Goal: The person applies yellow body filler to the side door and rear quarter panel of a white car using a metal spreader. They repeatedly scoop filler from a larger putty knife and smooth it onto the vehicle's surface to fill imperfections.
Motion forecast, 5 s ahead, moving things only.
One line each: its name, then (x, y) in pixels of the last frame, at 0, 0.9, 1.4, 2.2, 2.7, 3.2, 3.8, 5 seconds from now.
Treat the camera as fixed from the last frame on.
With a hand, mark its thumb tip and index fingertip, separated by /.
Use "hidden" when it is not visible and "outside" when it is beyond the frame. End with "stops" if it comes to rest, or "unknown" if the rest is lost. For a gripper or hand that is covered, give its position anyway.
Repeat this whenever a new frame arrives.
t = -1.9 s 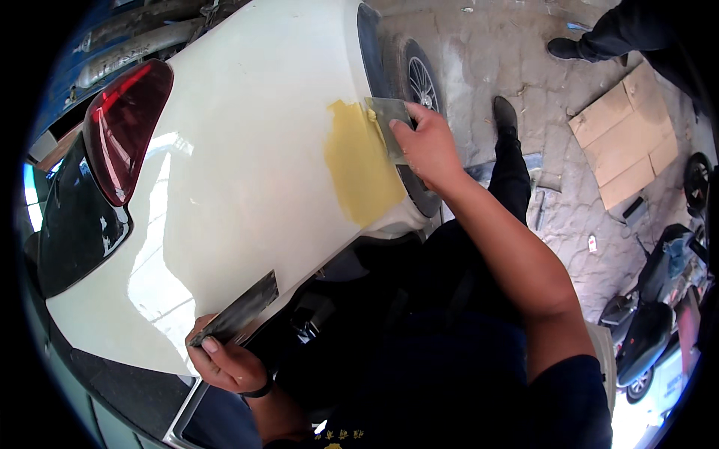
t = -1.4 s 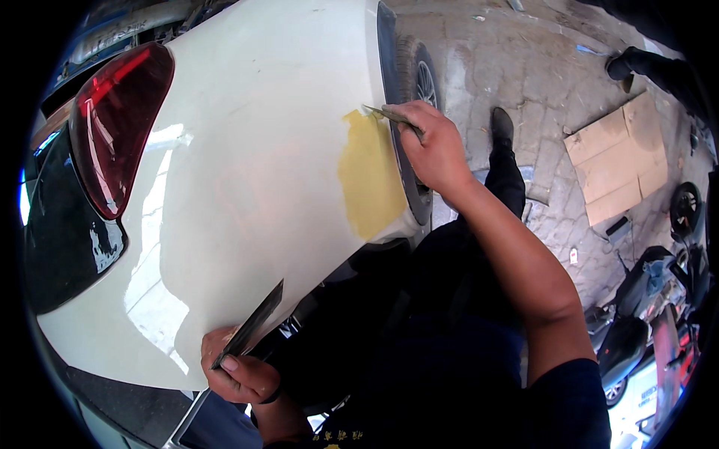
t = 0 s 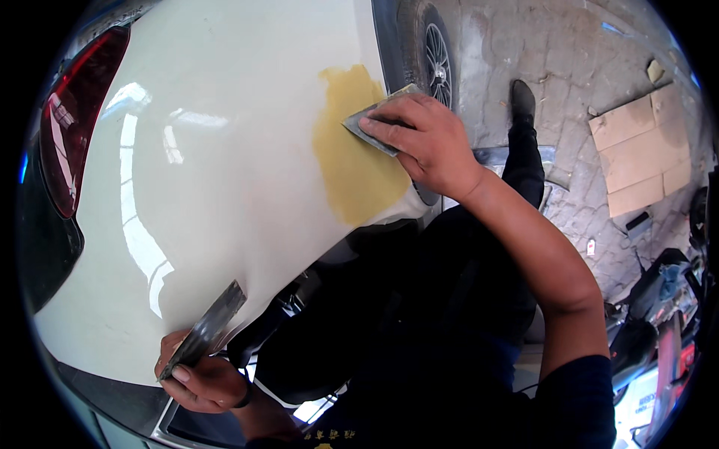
square metal filler spreader: (382, 119) (372, 93) (407, 177) (359, 59) (399, 158) (428, 236) (437, 122) (364, 91)
wide dark metal putty knife: (207, 328) (196, 322) (186, 321) (197, 314) (197, 322) (247, 341) (361, 324) (400, 310)
left hand: (173, 367)/(174, 342) (170, 363)/(163, 339) (161, 360)/(148, 344) (165, 358)/(165, 330) (170, 365)/(167, 343) (208, 371)/(214, 348) (309, 328)/(325, 314) (355, 311)/(371, 304)
right hand: (401, 138)/(366, 122) (392, 107)/(354, 96) (407, 198)/(384, 192) (382, 73)/(350, 58) (400, 187)/(377, 179) (441, 251)/(422, 239) (443, 122)/(437, 97) (390, 101)/(368, 74)

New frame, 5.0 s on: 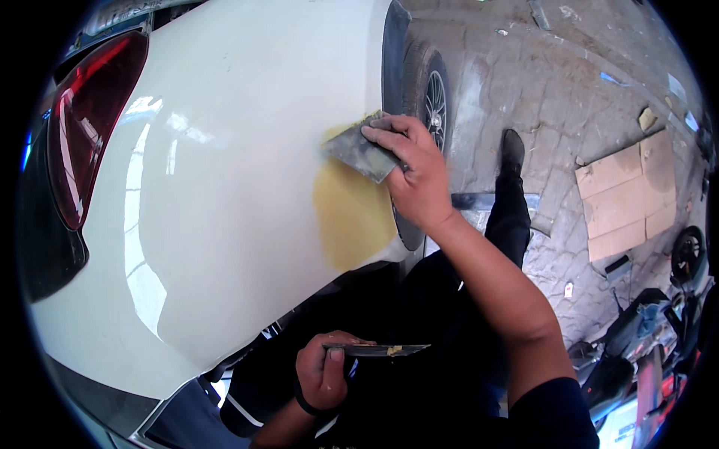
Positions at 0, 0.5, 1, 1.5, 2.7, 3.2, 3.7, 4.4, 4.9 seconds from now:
square metal filler spreader: (363, 148) (365, 163) (362, 187) (364, 217) (380, 266) (470, 287) (449, 359) (415, 311) (415, 231)
wide dark metal putty knife: (377, 350) (391, 340) (395, 336) (393, 345) (387, 346) (384, 337) (377, 340) (366, 333) (297, 356)
left hand: (337, 349)/(352, 343) (350, 336)/(364, 331) (355, 332)/(369, 331) (355, 340)/(369, 337) (349, 341)/(363, 336) (345, 328)/(357, 324) (341, 332)/(352, 323) (349, 355)/(352, 329) (265, 387)/(262, 359)
right hand: (385, 160)/(369, 133) (398, 170)/(378, 143) (392, 191)/(375, 166) (401, 220)/(378, 199) (404, 269)/(388, 256) (459, 301)/(456, 287) (442, 360)/(433, 345) (415, 330)/(413, 314) (424, 246)/(424, 230)

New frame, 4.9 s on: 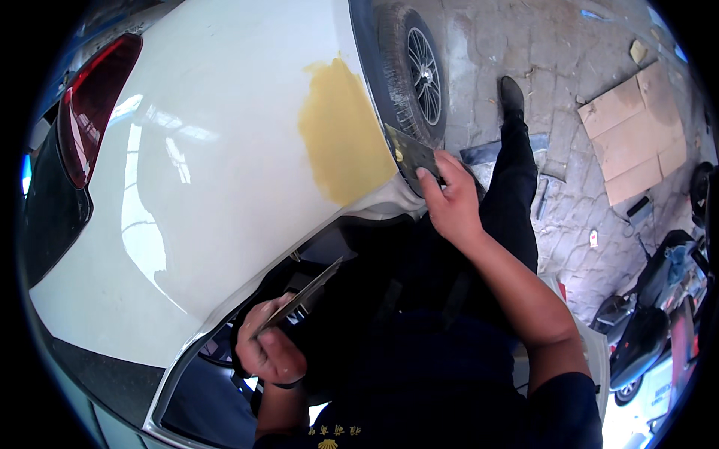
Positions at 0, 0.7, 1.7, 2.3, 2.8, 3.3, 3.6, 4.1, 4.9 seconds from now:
square metal filler spreader: (413, 159) (378, 170) (373, 154) (382, 152) (398, 192) (387, 177) (400, 200) (406, 164) (417, 205)
wide dark metal putty knife: (299, 299) (187, 303) (178, 304) (172, 296) (170, 297) (171, 299) (168, 300) (172, 300) (179, 314)
left hand: (265, 335)/(262, 305) (163, 341)/(157, 326) (159, 347)/(153, 329) (154, 328)/(138, 333) (151, 331)/(140, 337) (152, 330)/(142, 335) (145, 335)/(134, 338) (153, 333)/(139, 339) (154, 348)/(150, 330)
right hand: (425, 173)/(423, 159) (397, 193)/(385, 162) (395, 180)/(383, 150) (400, 175)/(390, 150) (418, 206)/(406, 184) (404, 198)/(393, 173) (412, 219)/(404, 194) (413, 181)/(408, 162) (424, 220)/(416, 196)

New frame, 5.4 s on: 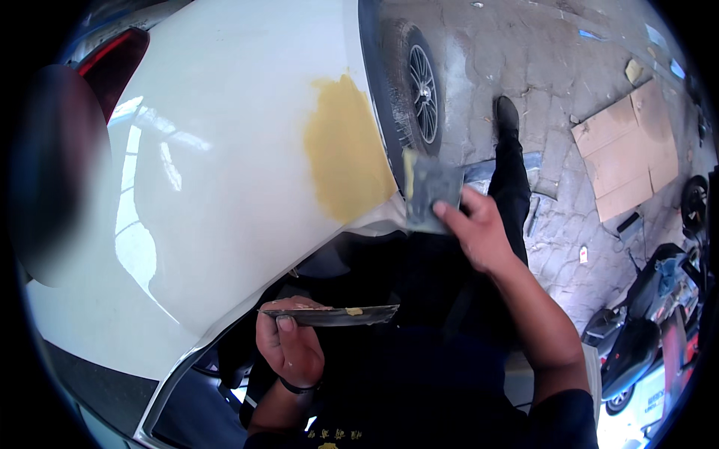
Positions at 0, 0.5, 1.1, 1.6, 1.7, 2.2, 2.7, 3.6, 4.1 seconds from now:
square metal filler spreader: (431, 193) (368, 62) (355, 134) (369, 193) (372, 199) (383, 222) (419, 236) (344, 86) (382, 209)
wide dark metal putty knife: (331, 317) (353, 328) (362, 318) (367, 315) (368, 316) (374, 318) (371, 321) (362, 316) (362, 313)
left hand: (285, 319)/(298, 306) (308, 331)/(321, 321) (316, 317)/(328, 310) (325, 314)/(334, 306) (324, 315)/(334, 307) (328, 317)/(342, 307) (327, 321)/(340, 309) (318, 309)/(330, 306) (318, 306)/(332, 300)
right hand: (435, 209)/(427, 196) (385, 81)/(379, 69) (387, 144)/(365, 120) (403, 195)/(379, 171) (404, 201)/(381, 178) (411, 225)/(390, 205) (431, 243)/(419, 225) (382, 100)/(356, 78) (410, 225)/(385, 200)

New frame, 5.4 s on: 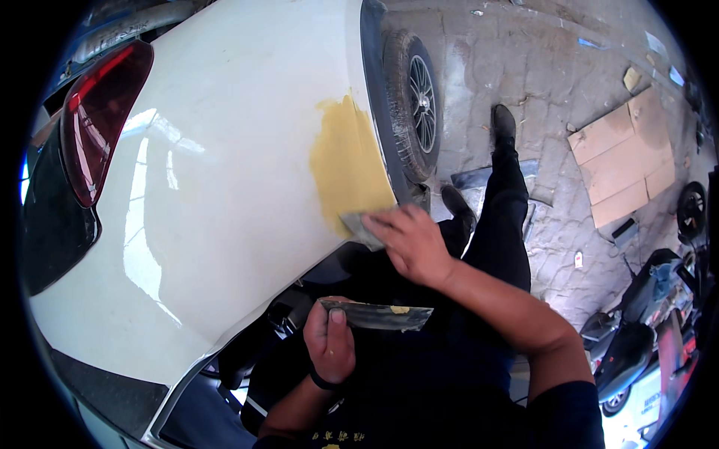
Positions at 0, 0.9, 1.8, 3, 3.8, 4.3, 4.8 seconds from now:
square metal filler spreader: (366, 228) (436, 167) (374, 120) (388, 146) (435, 289) (396, 112) (357, 116)
wide dark metal putty knife: (377, 315) (386, 277) (415, 275) (363, 305) (397, 312) (235, 345) (220, 340)
left hand: (334, 311)/(347, 305) (338, 280)/(350, 272) (371, 276)/(379, 272) (327, 328)/(337, 311) (404, 320)/(411, 295) (201, 369)/(212, 351) (194, 365)/(199, 351)
right hand: (393, 245)/(367, 218) (444, 174)/(438, 161) (394, 137)/(373, 113) (391, 154)/(388, 140) (444, 279)/(433, 264) (410, 114)/(404, 100) (381, 131)/(355, 108)

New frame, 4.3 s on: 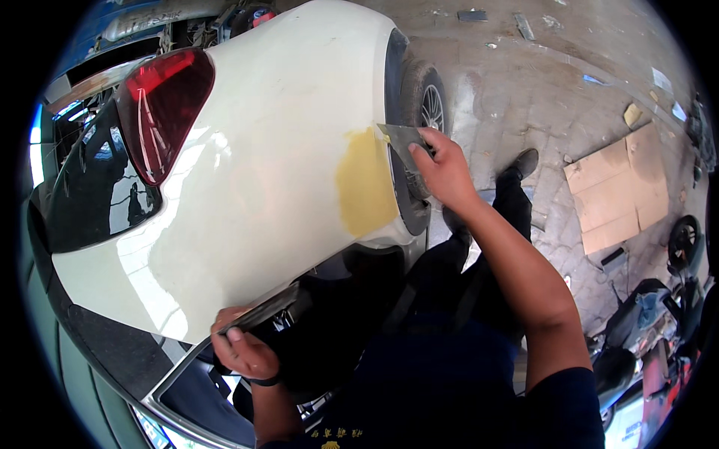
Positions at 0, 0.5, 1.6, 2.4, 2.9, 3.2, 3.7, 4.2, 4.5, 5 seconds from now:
square metal filler spreader: (404, 145) (374, 144) (384, 158) (375, 130) (395, 257) (424, 184) (407, 112) (367, 149) (369, 165) (375, 204)
wide dark metal putty knife: (262, 311) (245, 309) (242, 312) (244, 311) (323, 297) (302, 279) (271, 286) stops
left hand: (230, 328)/(241, 315) (221, 327)/(226, 317) (217, 329)/(221, 320) (218, 329)/(219, 320) (284, 300)/(293, 294) (257, 286)/(269, 277) (241, 305)/(243, 295) (244, 306)/(244, 295) (243, 304)/(244, 295) (236, 300)/(242, 293)
right hand: (414, 147)/(411, 135) (391, 158)/(373, 138) (394, 174)/(375, 160) (396, 142)/(377, 126) (395, 272)/(375, 257) (429, 178)/(422, 165) (405, 128)/(403, 116) (394, 155)/(378, 134) (396, 169)/(380, 150) (401, 206)/(384, 188)

